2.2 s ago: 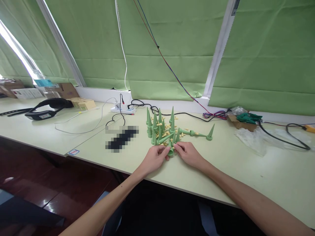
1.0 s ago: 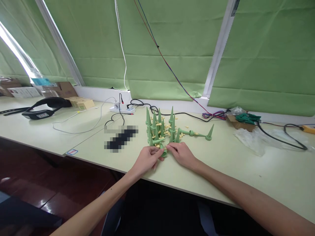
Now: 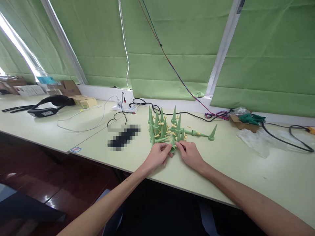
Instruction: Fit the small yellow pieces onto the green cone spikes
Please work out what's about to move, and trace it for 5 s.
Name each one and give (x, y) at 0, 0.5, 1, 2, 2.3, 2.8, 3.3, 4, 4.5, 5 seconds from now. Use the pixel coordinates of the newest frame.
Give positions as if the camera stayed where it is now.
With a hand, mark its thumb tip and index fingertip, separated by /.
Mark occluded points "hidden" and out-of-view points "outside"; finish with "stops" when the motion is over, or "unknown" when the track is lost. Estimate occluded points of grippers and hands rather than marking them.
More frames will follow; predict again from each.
left hand: (174, 143)/(174, 152) (176, 152)/(173, 150) (169, 142)/(170, 157) (174, 149)/(174, 149) (167, 141)/(170, 156) (171, 144)/(170, 156) (175, 150)/(174, 155) (171, 145)/(171, 147) (175, 148)/(172, 154) (178, 153)/(173, 150)

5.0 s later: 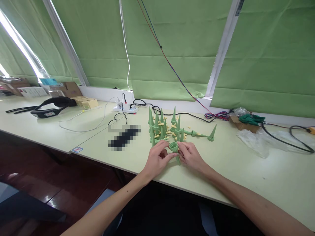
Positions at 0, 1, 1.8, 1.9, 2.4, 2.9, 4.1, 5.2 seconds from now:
green cone spike: (174, 149) (172, 148) (173, 146) (173, 146) (171, 147) (171, 148) (167, 147) (169, 151)
left hand: (177, 153)/(173, 151) (170, 144)/(171, 155) (175, 149)/(174, 155) (174, 148)/(175, 153) (171, 144)/(173, 154) (171, 145)/(170, 158) (170, 143)/(171, 150) (171, 144)/(171, 153)
right hand: (177, 142)/(184, 156) (175, 144)/(180, 153) (176, 144)/(183, 154) (176, 144)/(182, 154) (171, 153)/(181, 159) (172, 155)/(176, 161) (171, 153)/(178, 158) (180, 130)/(175, 131)

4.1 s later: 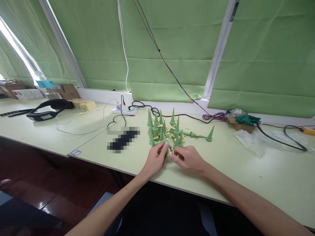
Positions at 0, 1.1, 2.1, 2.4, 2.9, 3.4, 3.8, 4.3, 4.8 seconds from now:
small yellow piece: hidden hidden hidden hidden hidden hidden (184, 128) (183, 140) (179, 144)
left hand: (170, 144)/(170, 152) (171, 146)/(171, 155) (172, 146)/(171, 156) (172, 146)/(172, 156) (172, 146)/(172, 156) (171, 146)/(172, 156) (171, 145)/(169, 155) (172, 150)/(170, 153) (174, 155)/(171, 156)
right hand: (171, 154)/(177, 159) (179, 132)/(174, 132) (180, 136)/(179, 136) (181, 135)/(179, 135) (178, 133)/(177, 135) (176, 134)/(176, 135) (185, 130)/(179, 125) (181, 141)/(182, 141) (178, 145)/(175, 144)

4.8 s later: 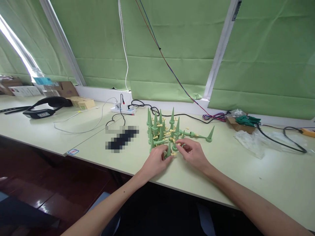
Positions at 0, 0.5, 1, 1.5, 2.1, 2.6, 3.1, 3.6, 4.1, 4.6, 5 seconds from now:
green cone spike: (169, 151) (165, 148) (163, 146) (166, 149) (167, 150) (167, 150) (166, 149) (167, 151) (166, 149) stops
small yellow piece: (173, 155) (170, 148) (168, 147) (171, 151) stops
small yellow piece: (178, 144) (176, 145) (177, 144) (173, 148) stops
left hand: (173, 156)/(170, 156) (171, 150)/(169, 151) (169, 148)/(168, 148) (171, 151)/(170, 152) (172, 153)/(173, 152) (172, 152)/(172, 152) (172, 151)/(170, 152) (173, 152)/(172, 152) (172, 151)/(169, 153) (172, 153)/(172, 152) (171, 151)/(169, 152)
right hand: (178, 145)/(175, 145) (176, 147)/(173, 145) (177, 145)/(176, 146) (175, 148)/(173, 151) (176, 145)/(181, 157) (175, 147)/(178, 156) (175, 149)/(174, 151) (176, 146)/(180, 159) (175, 149)/(174, 152) (176, 147)/(180, 156) (176, 150)/(174, 151)

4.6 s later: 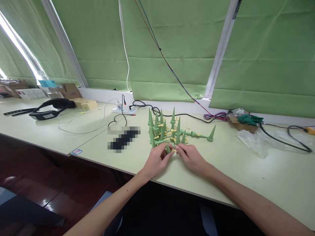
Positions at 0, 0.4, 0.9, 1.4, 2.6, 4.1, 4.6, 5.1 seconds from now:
green cone spike: (168, 150) (166, 148) (169, 150) (171, 153) (168, 146) (166, 141) stops
green cone spike: (212, 135) (212, 135) (212, 135) (212, 135) (212, 135) (176, 149) (172, 151) (172, 151)
left hand: (173, 152)/(173, 152) (172, 151)/(170, 152) (173, 153)/(174, 152) (173, 154)/(177, 155) (169, 150)/(169, 142) (175, 154)/(175, 150) (173, 155)/(169, 157) (173, 156)/(170, 158)
right hand: (177, 147)/(181, 156) (177, 149)/(175, 151) (177, 149)/(181, 157) (176, 147)/(185, 157) (198, 128)/(197, 129) (174, 137)/(169, 136) (190, 120)/(188, 123) (195, 130)/(194, 131)

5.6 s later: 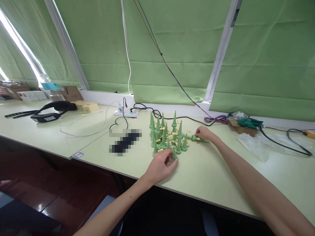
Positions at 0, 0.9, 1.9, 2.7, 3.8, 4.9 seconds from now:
green cone spike: (174, 155) (170, 151) (168, 151) (171, 151) (172, 152) (174, 151)
small yellow piece: (198, 138) (179, 143) (174, 150) (176, 153) (176, 153) (179, 153)
left hand: (176, 159)/(170, 162) (172, 150)/(166, 157) (171, 148)/(165, 156) (175, 153)/(169, 160) (176, 155)/(173, 158) (176, 156)/(177, 150)
right hand: (195, 136)/(197, 138) (180, 146)/(178, 143) (176, 151)/(177, 153) (177, 151)/(181, 160) (178, 151)/(185, 161) (180, 147)/(185, 159)

